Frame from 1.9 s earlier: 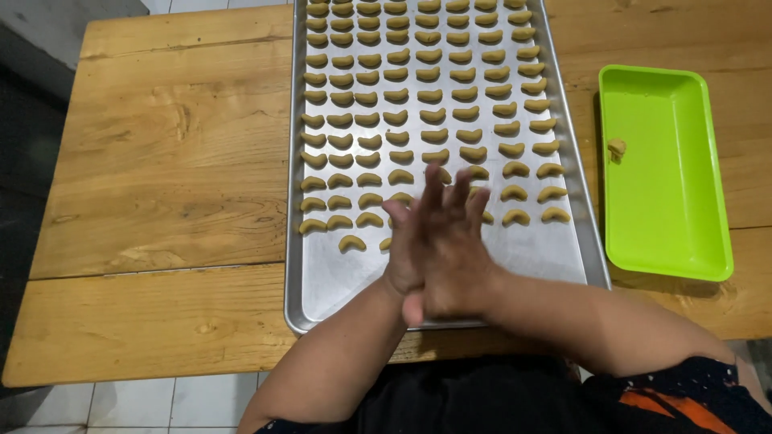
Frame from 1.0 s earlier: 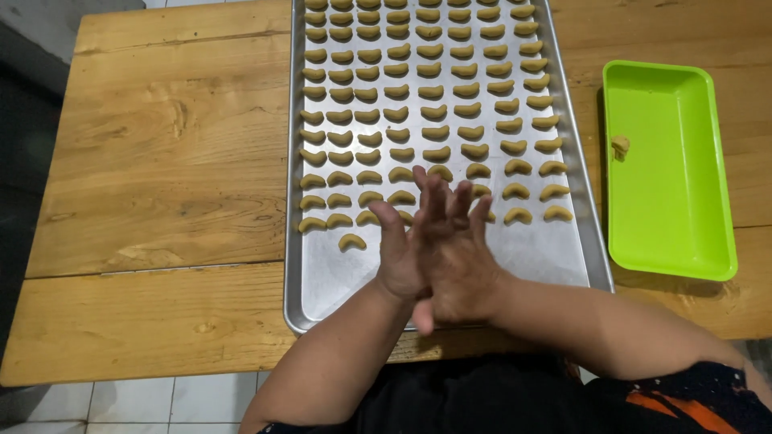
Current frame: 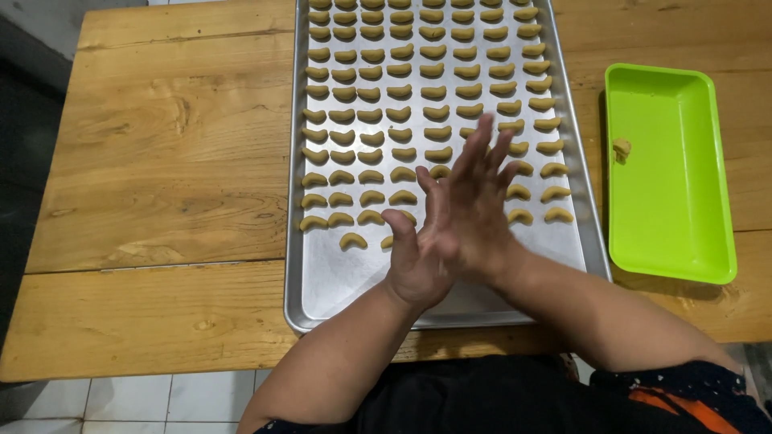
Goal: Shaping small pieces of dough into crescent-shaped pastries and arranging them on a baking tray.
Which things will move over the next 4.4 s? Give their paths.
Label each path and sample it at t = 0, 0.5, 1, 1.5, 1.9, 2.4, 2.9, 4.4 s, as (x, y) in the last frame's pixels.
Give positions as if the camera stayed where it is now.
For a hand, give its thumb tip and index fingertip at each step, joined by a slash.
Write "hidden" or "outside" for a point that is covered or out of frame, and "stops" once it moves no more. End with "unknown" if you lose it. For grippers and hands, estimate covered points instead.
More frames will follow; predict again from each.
left hand: (385, 231)/(444, 163) (379, 230)/(440, 173) (370, 195)/(438, 158) (458, 227)/(440, 170) (379, 186)/(372, 158) (416, 191)/(421, 163) (394, 180)/(497, 171) (416, 194)/(501, 169)
right hand: (403, 218)/(469, 140) (407, 224)/(456, 150) (437, 264)/(438, 227) (449, 246)/(454, 263) (433, 246)/(432, 234) (471, 267)/(467, 252) (445, 233)/(434, 155) (462, 245)/(495, 128)

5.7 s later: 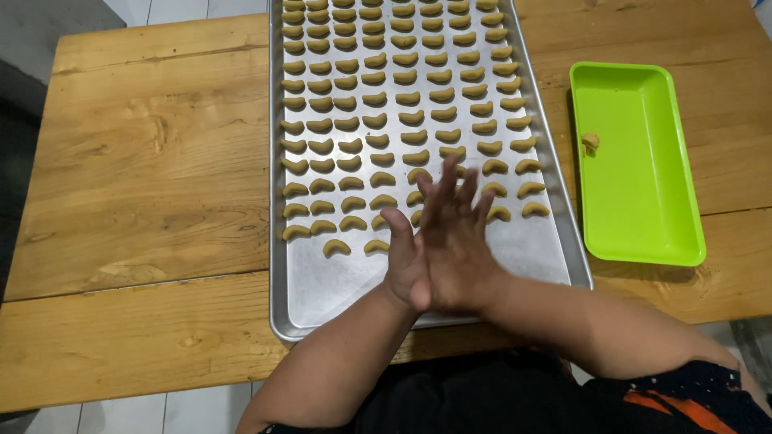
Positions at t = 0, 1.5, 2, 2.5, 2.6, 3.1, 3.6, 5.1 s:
lump of yellow dough: (590, 142) (590, 142) (569, 165) (543, 192) (493, 224) (458, 240) hidden (438, 248)
left hand: (385, 213)/(456, 167) (442, 200)/(424, 169) (451, 202)/(463, 190) (458, 200)/(469, 192) (449, 196)/(479, 198) (433, 192)/(477, 219) (469, 209)/(492, 196) (418, 192)/(479, 192)
right hand: (413, 250)/(453, 157) (450, 253)/(452, 239) (592, 166)/(575, 151) (541, 202)/(530, 175) (497, 233)/(487, 201) (566, 161)/(563, 148) (476, 238)/(467, 233) (443, 251)/(435, 257)

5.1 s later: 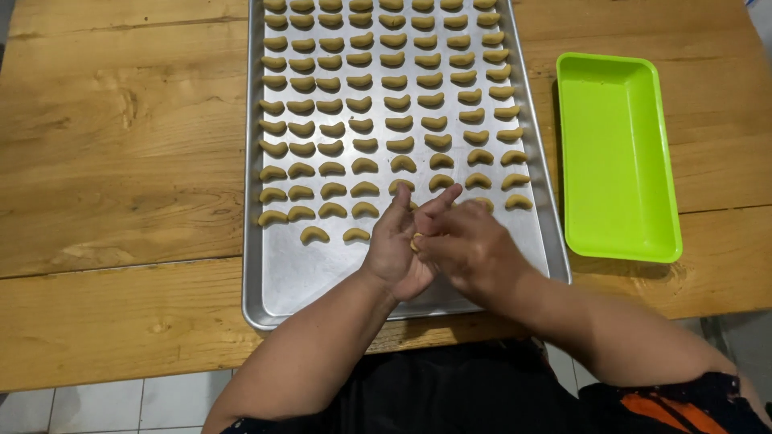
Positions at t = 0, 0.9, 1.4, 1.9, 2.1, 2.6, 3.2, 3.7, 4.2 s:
lump of yellow dough: (417, 242) (408, 239) (409, 238) hidden hidden hidden (420, 236) (412, 227) (412, 234)
small dough scrap: hidden hidden (463, 244) hidden hidden hidden hidden hidden (445, 274)
left hand: (399, 183)/(462, 185) (363, 184)/(437, 178) (345, 181)/(435, 166) (355, 174)/(455, 183) (339, 190)/(445, 171) (379, 286)/(415, 145) (390, 180)/(461, 182) (409, 182)/(433, 166) (357, 175)/(444, 169)
right hand: (422, 245)/(414, 251) (454, 288)/(423, 153) (465, 261)/(461, 228) (386, 225)/(384, 165) (398, 230)/(402, 162) (393, 292)/(406, 168) (427, 246)/(419, 235) (444, 230)/(432, 223) (430, 236)/(425, 202)

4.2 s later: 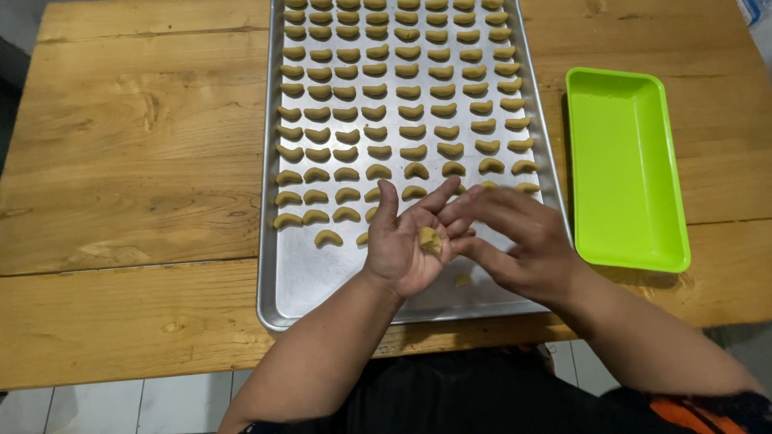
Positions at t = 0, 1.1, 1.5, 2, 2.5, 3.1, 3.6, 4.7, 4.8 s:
left hand: (375, 182)/(459, 178) (354, 193)/(456, 163) (351, 190)/(468, 173) (358, 183)/(457, 168) (345, 194)/(421, 174) (351, 226)/(422, 159) (348, 196)/(441, 139) (361, 200)/(450, 159) (351, 199)/(430, 168)
right hand: (449, 242)/(444, 209) (405, 253)/(428, 175) (408, 240)/(428, 174) (491, 190)/(456, 119) (380, 323)/(384, 200) (402, 244)/(430, 136) (387, 325)/(378, 198) (393, 249)/(408, 137) (450, 225)/(428, 114)

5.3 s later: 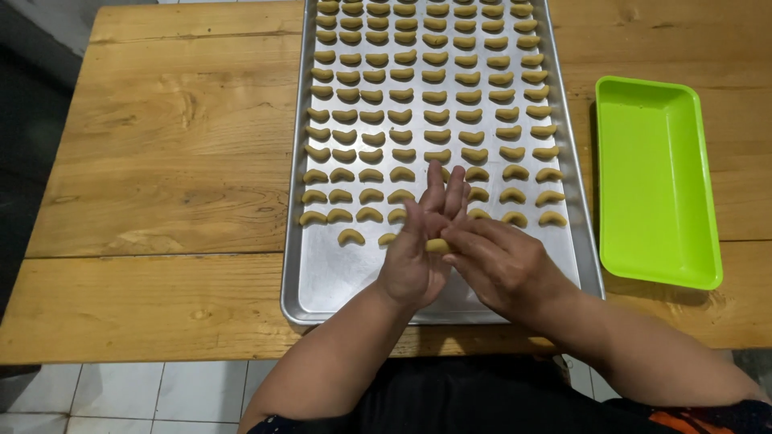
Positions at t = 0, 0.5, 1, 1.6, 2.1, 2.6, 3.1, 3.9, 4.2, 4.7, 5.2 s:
lump of yellow dough: (437, 246) (382, 254) (317, 233) (285, 238) (287, 238) (291, 265) (373, 255) hidden hidden hidden hidden
left hand: (402, 202)/(436, 164) (369, 224)/(390, 188) (253, 235)/(273, 183) (298, 253)/(297, 233) (310, 254)/(305, 233) (352, 269)/(350, 228) (383, 220)/(398, 224) (360, 209)/(444, 193) (336, 202)/(454, 187) (328, 209)/(418, 170) (312, 227)/(392, 157)
right hand: (442, 256)/(435, 232) (396, 262)/(388, 240) (356, 229)/(348, 212) (322, 247)/(320, 227) (331, 247)/(325, 237) (348, 256)/(334, 254) (471, 276)/(465, 277) (362, 321)/(366, 200) (385, 259)/(400, 136) (360, 371)/(337, 231) (350, 273)/(367, 187)

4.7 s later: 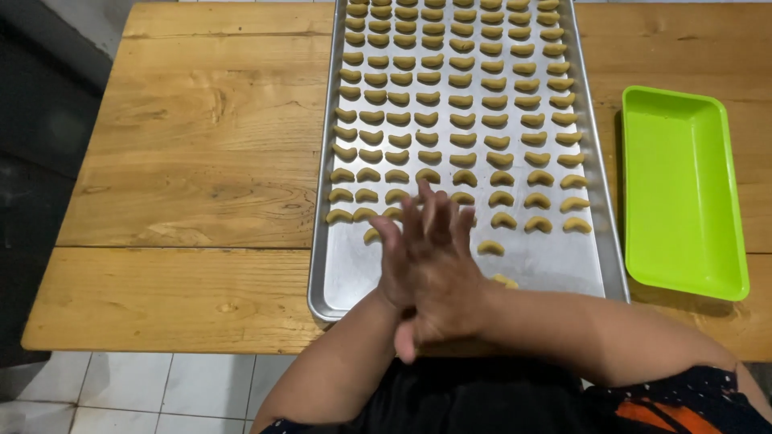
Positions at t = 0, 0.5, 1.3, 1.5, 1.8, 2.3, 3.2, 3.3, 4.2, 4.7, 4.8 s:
lump of yellow dough: hidden hidden hidden hidden hidden (406, 256) (360, 236) (357, 234) (346, 238) stops
left hand: (369, 207)/(458, 172) (355, 224)/(437, 158) (360, 241)/(423, 174) (364, 236)/(429, 171) (371, 223)/(451, 162) (341, 220)/(418, 178) (279, 274)/(269, 195) (273, 239)/(272, 193) (400, 254)/(399, 224) (501, 232)/(519, 207) (515, 217)/(534, 188)
right hand: (395, 367)/(380, 229) (383, 271)/(406, 187) (408, 225)/(454, 135) (408, 228)/(448, 144) (397, 249)/(431, 154) (417, 270)/(416, 227) (360, 236)/(365, 226) (359, 234)/(366, 225) (523, 205)/(518, 188) (500, 285)/(500, 276) (499, 289)/(494, 278)

